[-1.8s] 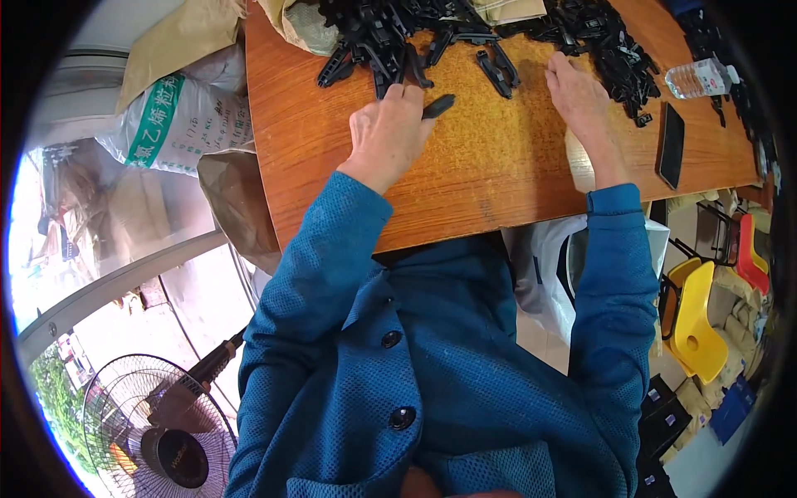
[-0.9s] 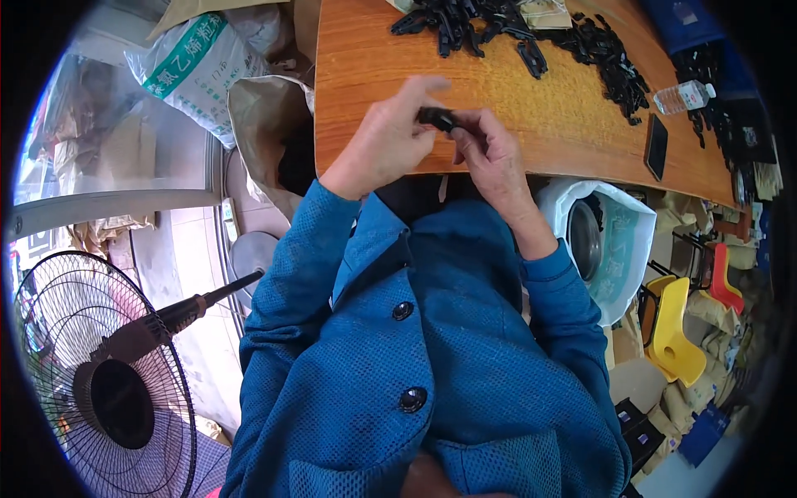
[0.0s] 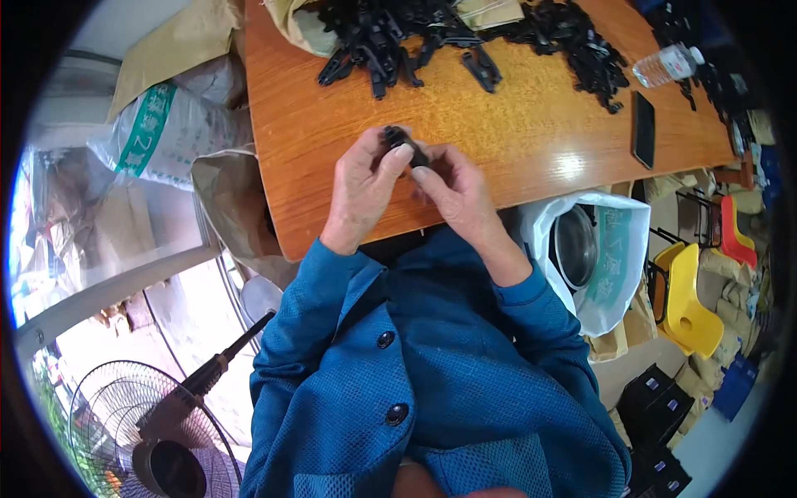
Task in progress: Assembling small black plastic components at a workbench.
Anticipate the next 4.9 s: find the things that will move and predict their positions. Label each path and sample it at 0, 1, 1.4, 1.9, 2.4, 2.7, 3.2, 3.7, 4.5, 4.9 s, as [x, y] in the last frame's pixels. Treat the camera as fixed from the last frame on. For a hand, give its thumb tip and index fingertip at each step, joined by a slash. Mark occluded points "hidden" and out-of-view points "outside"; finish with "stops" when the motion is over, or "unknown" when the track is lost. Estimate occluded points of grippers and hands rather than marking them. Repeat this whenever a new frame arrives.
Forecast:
long black plastic lever: [398, 142] [445, 107] [422, 132] [392, 166] [363, 201] hidden hidden hidden hidden hidden
long black plastic lever: [478, 72] [478, 72] [479, 82] [468, 108] [360, 165] hidden hidden hidden [343, 248] [349, 250]
short black plastic clip: hidden hidden hidden [494, 92] [379, 166] hidden hidden hidden hidden hidden
left hand: [404, 147]/[408, 135] [451, 84]/[452, 85] [468, 71]/[456, 58] [454, 103]/[438, 94] [368, 146]/[362, 151] [359, 166]/[357, 170] [287, 201]/[292, 201] [301, 203]/[306, 205] [321, 197]/[333, 207] [336, 197]/[343, 205]
right hand: [413, 174]/[418, 161] [510, 108]/[511, 97] [558, 62]/[556, 48] [495, 92]/[502, 88] [395, 168]/[384, 165] [371, 212]/[354, 205] [308, 243]/[297, 246] [323, 243]/[315, 249] [343, 234]/[321, 223] [348, 246]/[320, 248]

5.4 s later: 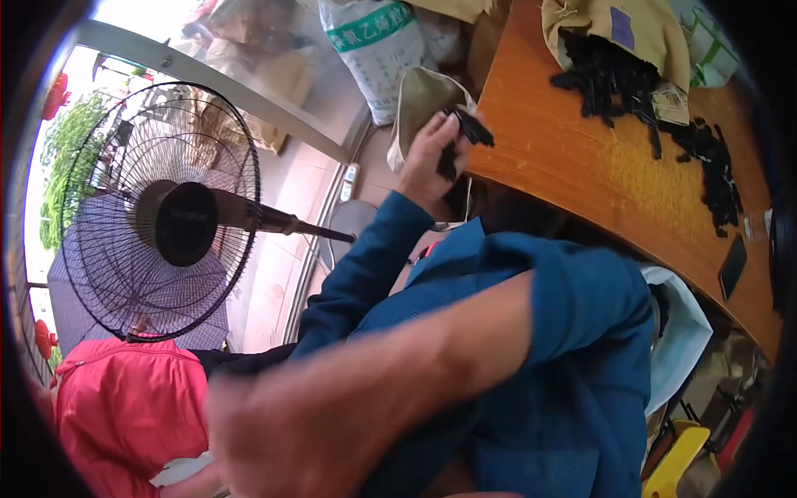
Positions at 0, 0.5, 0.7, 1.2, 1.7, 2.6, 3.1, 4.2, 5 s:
long black plastic lever: [447, 162] [493, 161] [503, 156] [509, 157] [496, 165] hidden hidden hidden hidden
long black plastic lever: [473, 127] [518, 130] [524, 129] [526, 137] [516, 138] hidden hidden hidden hidden
long black plastic lever: [655, 141] [655, 141] [655, 141] [655, 141] [655, 141] [655, 141] [654, 162] [586, 159] [560, 140]
short black plastic clip: hidden hidden hidden hidden hidden hidden [701, 224] [599, 161] hidden
left hand: [463, 123]/[475, 122] [508, 122]/[514, 112] [515, 120]/[521, 115] [515, 125]/[522, 123] [506, 128]/[515, 127] [532, 123]/[538, 113] [646, 155]/[654, 156] [582, 155]/[579, 152] [554, 130]/[561, 132]
right hand: [289, 450]/[272, 449] [513, 155]/[528, 141] [514, 141]/[526, 135] [522, 146]/[529, 152] [509, 152]/[525, 145] [713, 258]/[720, 239] [701, 233]/[705, 222] [597, 162]/[607, 159] [562, 160]/[579, 149]

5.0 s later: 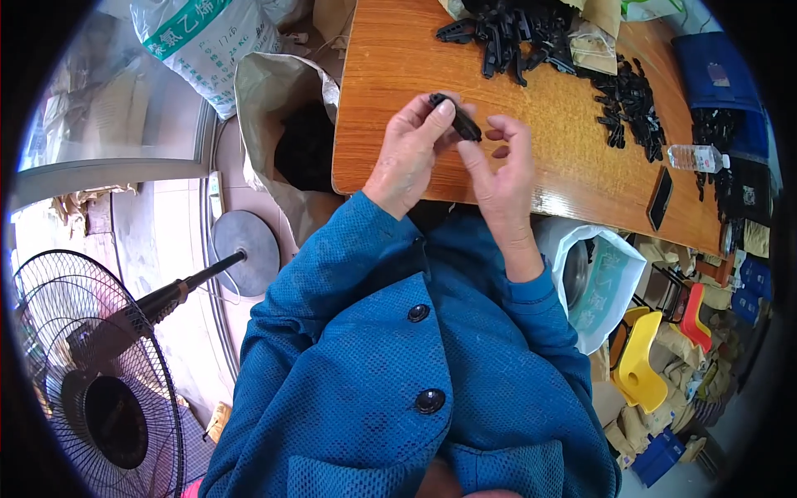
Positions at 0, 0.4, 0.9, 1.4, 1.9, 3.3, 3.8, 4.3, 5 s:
long black plastic lever: [457, 117] [473, 121] [435, 55] hidden hidden hidden hidden [343, 149] [318, 167]
long black plastic lever: [455, 32] [455, 32] [455, 32] [456, 42] [461, 46] [467, 116] [394, 96] [356, 99] [329, 123]
short black plastic clip: hidden hidden hidden [614, 141] [506, 149] [485, 136] [419, 112] hidden hidden
left hand: [447, 106]/[457, 103] [467, 108]/[476, 103] [454, 62]/[453, 62] [446, 49]/[443, 37] [459, 51]/[447, 39] [478, 119]/[466, 102] [413, 98]/[398, 79] [348, 96]/[354, 80] [313, 124]/[318, 104]
right hand: [463, 142]/[485, 123] [467, 136]/[467, 132] [589, 147]/[602, 140] [604, 134]/[611, 128] [510, 155]/[515, 146] [481, 130]/[494, 104] [412, 109]/[412, 77] [367, 126]/[387, 96] [332, 134]/[335, 122]

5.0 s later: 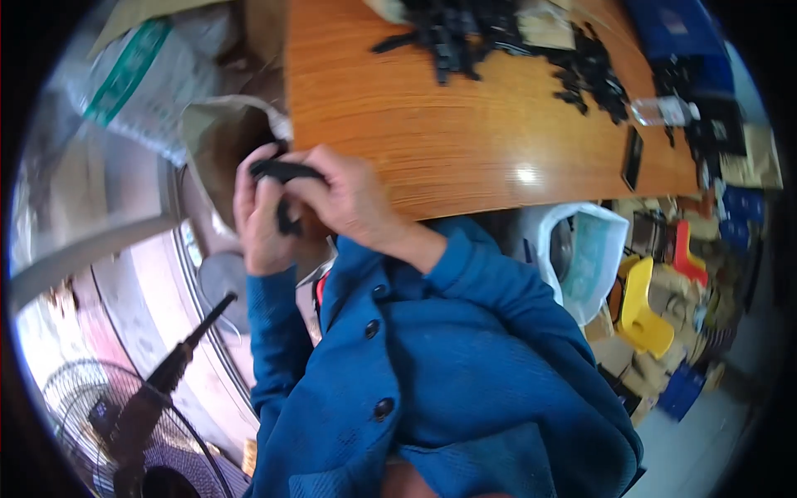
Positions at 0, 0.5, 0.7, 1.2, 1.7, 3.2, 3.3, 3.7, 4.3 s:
long black plastic lever: [392, 44] [392, 44] [399, 40] [435, 96] [413, 141] hidden hidden hidden hidden
short black plastic clip: hidden hidden [583, 106] [492, 92] [434, 149] hidden hidden hidden hidden
long black plastic lever: hidden hidden hidden hidden hidden hidden hidden [413, 32] [418, 145]
short black plastic clip: hidden hidden hidden hidden hidden [560, 99] [558, 98] [515, 100] [465, 138]
left hand: [270, 175]/[270, 150] [300, 101]/[288, 80] [390, 51]/[385, 36] [420, 91]/[428, 88] [406, 136]/[412, 127] [433, 43]/[443, 33] [429, 45]/[441, 34] [398, 52]/[412, 45] [458, 103]/[450, 119]
right hand: [291, 182]/[292, 166] [576, 116]/[588, 103] [584, 115]/[591, 97] [493, 98]/[502, 75] [430, 147]/[436, 138] [570, 102]/[569, 89] [569, 103]/[564, 90] [512, 98]/[512, 87] [455, 145]/[456, 124]

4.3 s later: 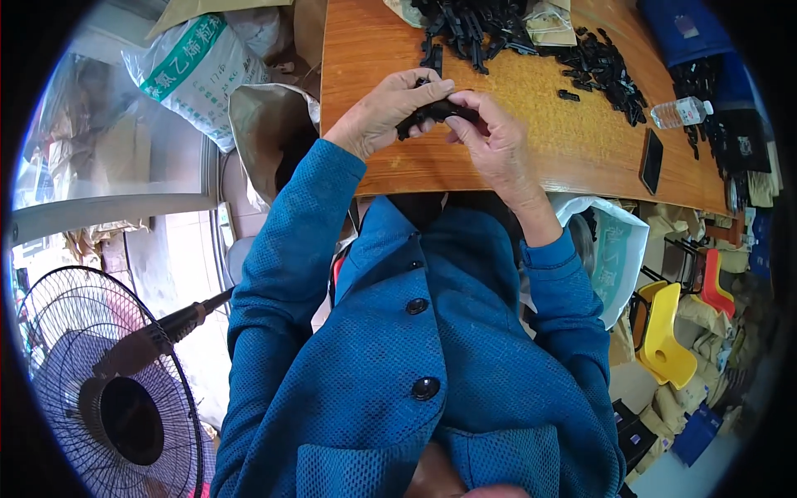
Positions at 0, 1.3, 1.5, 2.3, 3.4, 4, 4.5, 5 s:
long black plastic lever: [420, 117] [397, 91] [390, 91] hidden hidden hidden hidden hidden
long black plastic lever: hidden [426, 52] [426, 52] [426, 52] [412, 102] [437, 103] [428, 76] hidden
short black plastic clip: [568, 95] [568, 95] [568, 95] [561, 96] [427, 115] [452, 114] hidden hidden
left hand: [451, 80]/[448, 97] [400, 85]/[405, 81] [388, 83]/[395, 79] [398, 51]/[417, 43] [418, 109]/[418, 95] [440, 103]/[440, 89] [445, 77]/[441, 85] [437, 80]/[420, 71]
right hand: [454, 120]/[454, 101] [402, 112]/[413, 100] [396, 106]/[400, 99] [570, 102]/[568, 89] [442, 111]/[438, 111] [437, 119]/[437, 119] [529, 112]/[532, 102] [577, 89]/[581, 84]

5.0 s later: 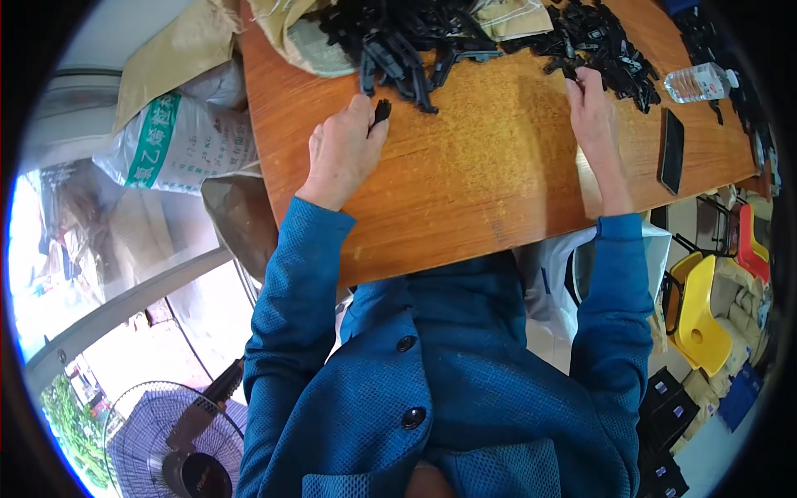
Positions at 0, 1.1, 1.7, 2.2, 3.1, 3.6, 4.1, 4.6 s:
long black plastic lever: [379, 115] [341, 214] [260, 221] [240, 275] hidden hidden hidden hidden
short black plastic clip: [572, 75] [369, 212] hidden hidden hidden hidden hidden hidden
long black plastic lever: hidden hidden hidden hidden [419, 87] [404, 123] [366, 180] [356, 188]
left hand: [386, 127]/[364, 122] [356, 214]/[356, 193] [268, 241]/[270, 220] [209, 269]/[215, 258] [408, 120]/[428, 103] [389, 133]/[382, 122] [360, 165]/[368, 163] [361, 192]/[361, 168]
right hand: [567, 83]/[571, 74] [371, 215]/[367, 213] [286, 222]/[292, 205] [241, 253]/[237, 242] [585, 90]/[587, 70] [524, 65]/[513, 46] [391, 188]/[383, 182] [383, 198]/[374, 195]

